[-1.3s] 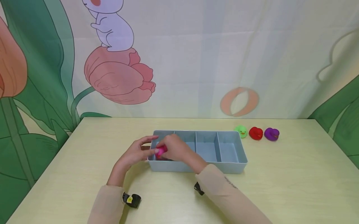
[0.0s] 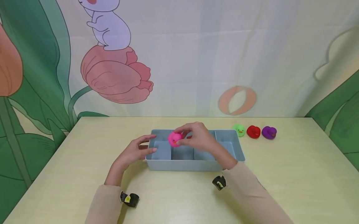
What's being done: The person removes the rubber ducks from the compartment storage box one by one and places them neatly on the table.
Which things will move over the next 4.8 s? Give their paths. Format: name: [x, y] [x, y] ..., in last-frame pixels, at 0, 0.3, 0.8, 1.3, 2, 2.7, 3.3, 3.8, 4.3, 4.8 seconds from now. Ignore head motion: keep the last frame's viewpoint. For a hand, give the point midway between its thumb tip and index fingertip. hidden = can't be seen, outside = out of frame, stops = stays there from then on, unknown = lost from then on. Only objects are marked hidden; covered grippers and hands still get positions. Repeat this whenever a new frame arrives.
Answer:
pink rubber duck: [175, 139] [185, 138] [205, 136] [229, 132] [259, 129] [284, 129] [287, 135] stops
right hand: [176, 136] [186, 134] [205, 133] [227, 129] [256, 124] [277, 125] [280, 129] stops

